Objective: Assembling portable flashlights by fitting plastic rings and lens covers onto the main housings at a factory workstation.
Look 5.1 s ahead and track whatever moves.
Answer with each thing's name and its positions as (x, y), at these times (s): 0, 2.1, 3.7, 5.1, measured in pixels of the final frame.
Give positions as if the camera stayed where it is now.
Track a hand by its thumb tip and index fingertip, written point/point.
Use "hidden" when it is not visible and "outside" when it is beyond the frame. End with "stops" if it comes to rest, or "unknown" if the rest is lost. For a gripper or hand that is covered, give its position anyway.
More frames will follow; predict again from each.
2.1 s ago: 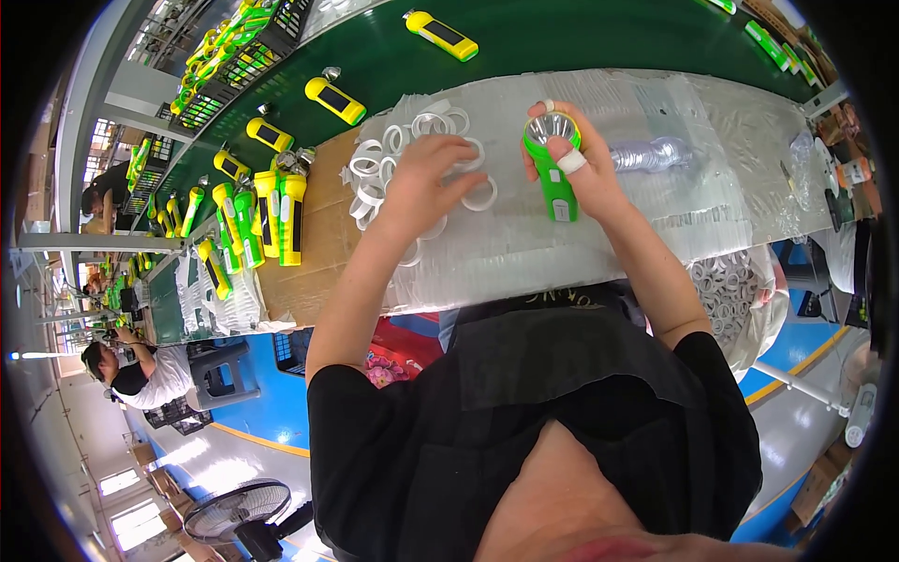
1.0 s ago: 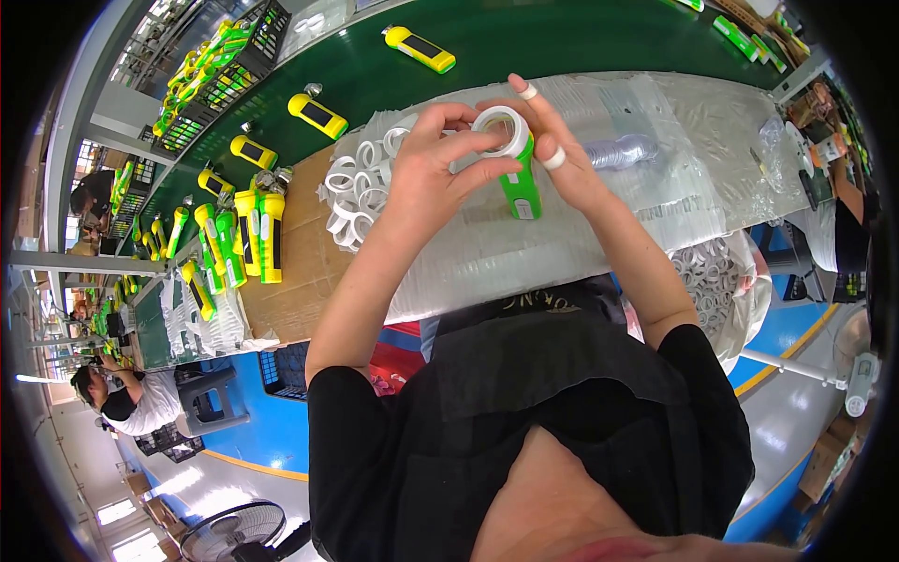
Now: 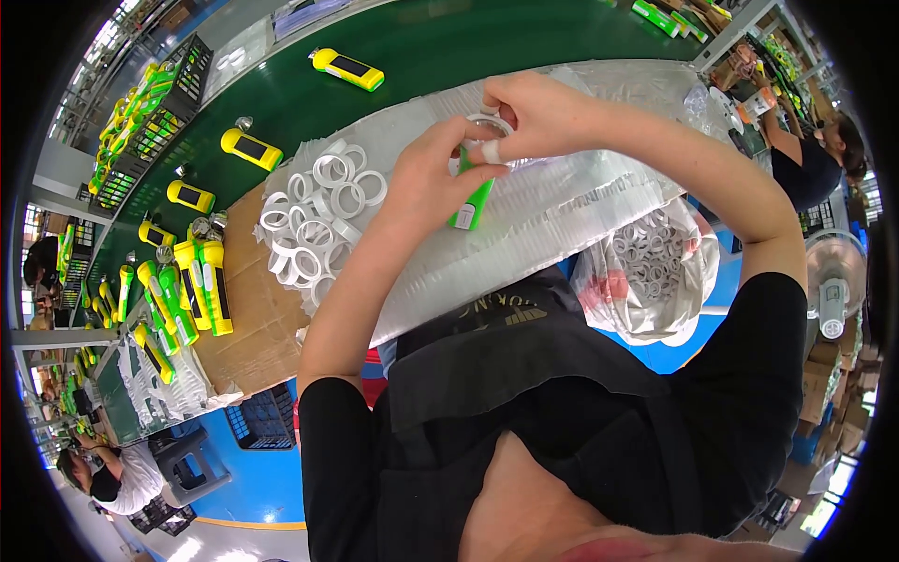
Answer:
green flashlight: (475, 190) (520, 28) (634, 17) (634, 17)
yellow flashlight with black panel: (347, 67) (373, 64) (517, 264) (555, 247)
white plastic ring: (487, 136) (551, 33) hidden hidden
left hand: (504, 170)/(484, 138) (409, 72)/(392, 68) (483, 221)/(500, 194) (503, 174)/(498, 141)
right hand: (485, 152)/(505, 115) (546, 23)/(557, 26) (472, 217)/(450, 212) (541, 204)/(519, 189)

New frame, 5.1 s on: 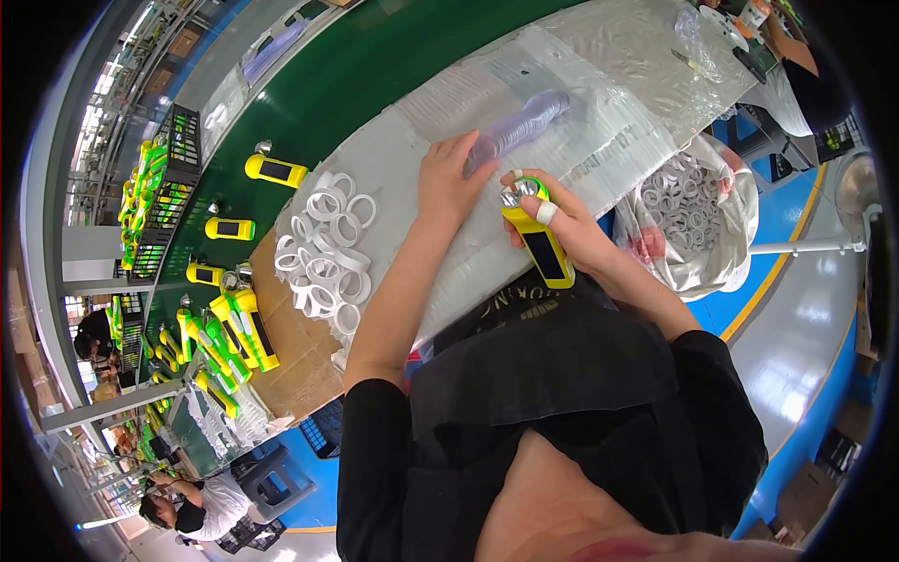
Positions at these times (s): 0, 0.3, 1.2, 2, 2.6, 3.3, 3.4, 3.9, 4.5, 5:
yellow flashlight with black panel: (541, 242) (541, 241) (410, 279) (391, 272) (386, 266) (372, 246) (375, 245) (396, 223) (436, 255) (474, 259)
white plastic ring: hidden hidden (350, 220) (350, 220) (350, 220) (360, 198) (351, 176) (373, 162) (421, 171) (444, 174)
clear plastic lens cover: (475, 157) (467, 153) (421, 215) (405, 218) (411, 205) (406, 177) (406, 180) (421, 167) (426, 163) (441, 159)
left hand: (492, 162)/(477, 130) (485, 159)/(471, 127) (417, 222)/(434, 180) (388, 222)/(398, 170) (414, 210)/(398, 157) (369, 221)/(363, 201) (364, 200)/(359, 186) (401, 188)/(385, 172) (436, 201)/(417, 161) (470, 187)/(438, 159)
right hand: (523, 193)/(502, 180) (523, 192)/(503, 180) (429, 215)/(409, 203) (425, 229)/(399, 197) (421, 205)/(398, 188) (411, 188)/(392, 165) (412, 191)/(394, 166) (414, 189)/(399, 154) (447, 180)/(434, 140) (467, 172)/(448, 149)

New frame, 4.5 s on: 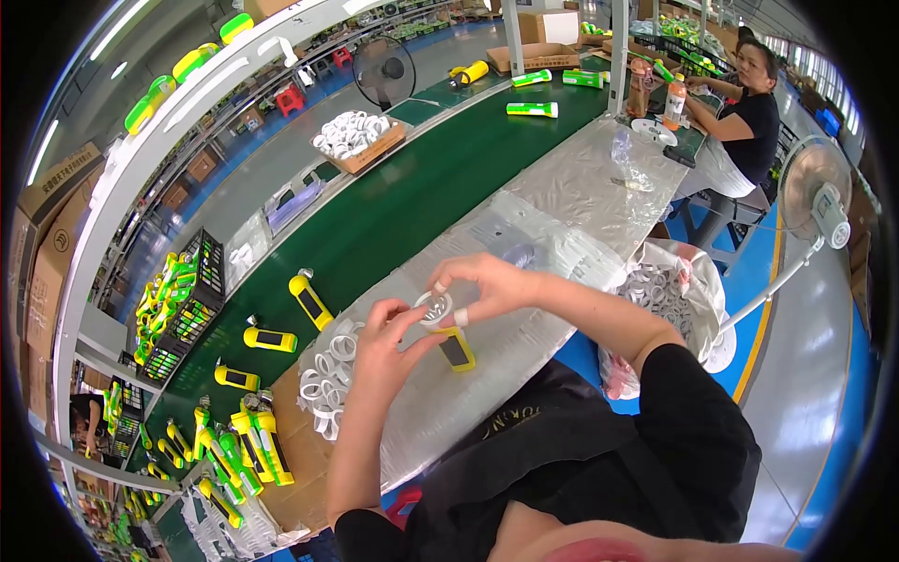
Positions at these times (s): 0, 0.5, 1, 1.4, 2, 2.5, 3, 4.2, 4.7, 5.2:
yellow flashlight with black panel: (451, 337) (470, 346) (488, 351) (519, 354) (420, 196) (493, 136) (493, 136) (493, 136) (493, 136) hidden
yellow flashlight with black panel: (310, 301) (310, 301) (310, 301) (310, 301) (310, 301) (344, 272) (470, 349) (550, 347) (542, 350) (516, 350)
white plastic ring: (434, 306) (448, 307) (461, 317) (516, 314) (446, 180) (514, 138) (514, 138) (514, 138) (514, 138) hidden
clear plastic lens cover: (434, 306) (443, 304) (445, 311) (451, 308) (493, 200) (516, 139) (516, 139) (516, 139) (516, 139) hidden
left hand: (441, 338)/(425, 308) (465, 327)/(440, 307) (459, 315)/(433, 300) (450, 362)/(435, 317) (343, 283)/(326, 256) (357, 274)/(352, 252) (413, 278)/(413, 254) (528, 269)/(523, 235) (498, 318)/(484, 269) (453, 350)/(426, 312)
right hand: (448, 321)/(437, 291) (462, 314)/(447, 299) (443, 324)/(446, 295) (440, 339)/(439, 295) (422, 199)/(433, 190) (422, 215)/(427, 219) (443, 306)/(430, 311) (532, 312)/(516, 309) (524, 313)/(511, 309) (506, 308)/(488, 311)

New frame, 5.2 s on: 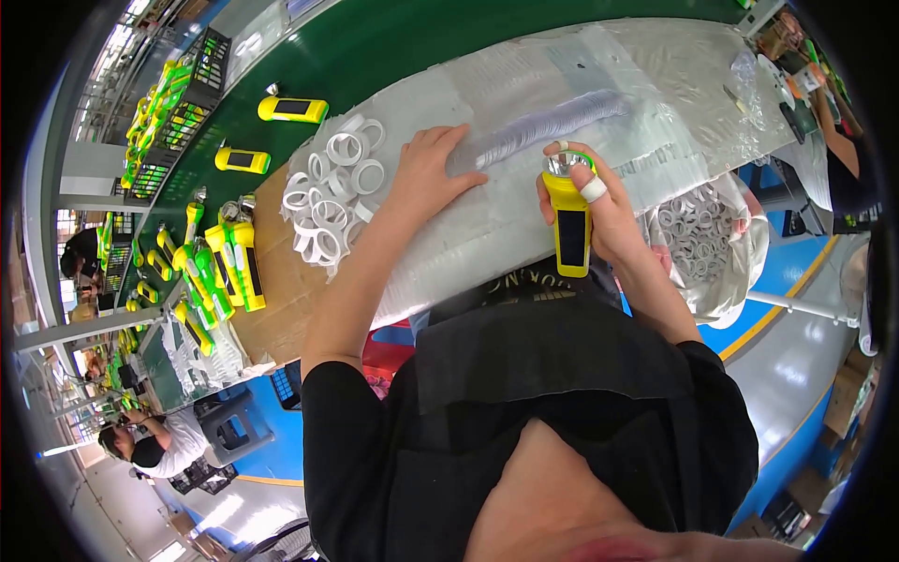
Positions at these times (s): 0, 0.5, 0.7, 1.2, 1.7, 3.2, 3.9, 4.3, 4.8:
yellow flashlight with black panel: (569, 218) (540, 226) (524, 236) (471, 257) (435, 194) (459, 195) (479, 189) (473, 194) (436, 71)
white plastic ring: hidden hidden hidden (354, 184) (372, 172) (454, 148) (475, 141) (488, 147) (451, 45)
clear plastic lens cover: (475, 155) (519, 174) (506, 190) (473, 204) (442, 150) (469, 135) (487, 124) (509, 127) hidden
left hand: (481, 178)/(461, 124) (508, 189)/(520, 146) (494, 205)/(510, 162) (456, 213)/(469, 169) (391, 182)/(384, 172) (469, 183)/(455, 137) (503, 159)/(480, 124) (507, 192)/(468, 86) (440, 95)/(418, 70)
right hand: (576, 159)/(546, 150) (527, 178)/(507, 163) (504, 202)/(485, 184) (466, 214)/(446, 189) (431, 165)/(419, 139) (488, 155)/(456, 104) (485, 140)/(505, 97) (514, 159)/(499, 101) (460, 26)/(453, 26)

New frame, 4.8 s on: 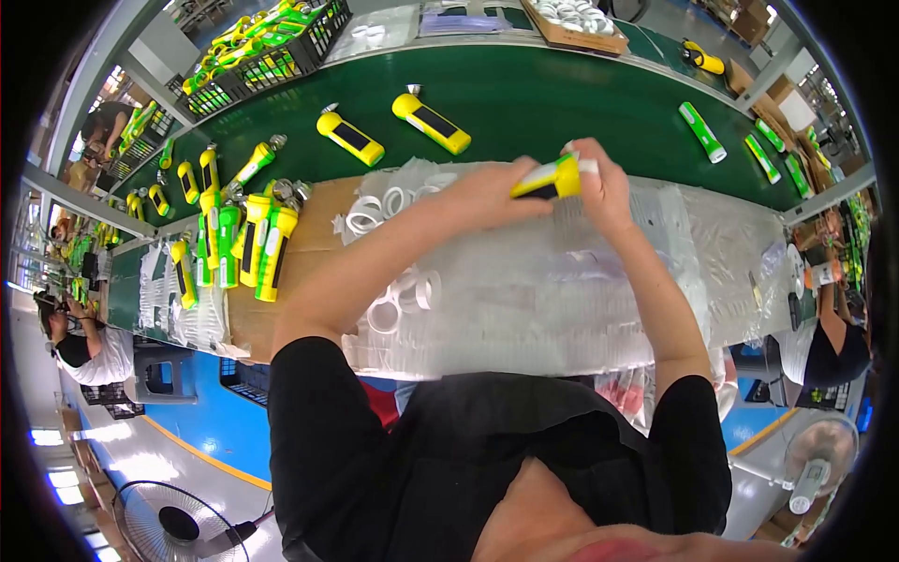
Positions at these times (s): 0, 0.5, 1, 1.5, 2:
yellow flashlight with black panel: (551, 180) (621, 119) (661, 186) stops
yellow flashlight with black panel: (431, 122) (464, 120) (570, 341) (535, 383) (581, 362)
white plastic ring: (580, 170) (622, 172) (663, 176) stops
left hand: (542, 202)/(529, 165) (494, 139)/(480, 131) (547, 241)/(560, 219) (542, 336)/(565, 321) (537, 272)/(540, 235)
right hand: (585, 148)/(575, 141) (626, 131)/(633, 130) (581, 310)/(538, 277) (520, 330)/(507, 306) (594, 307)/(574, 286)

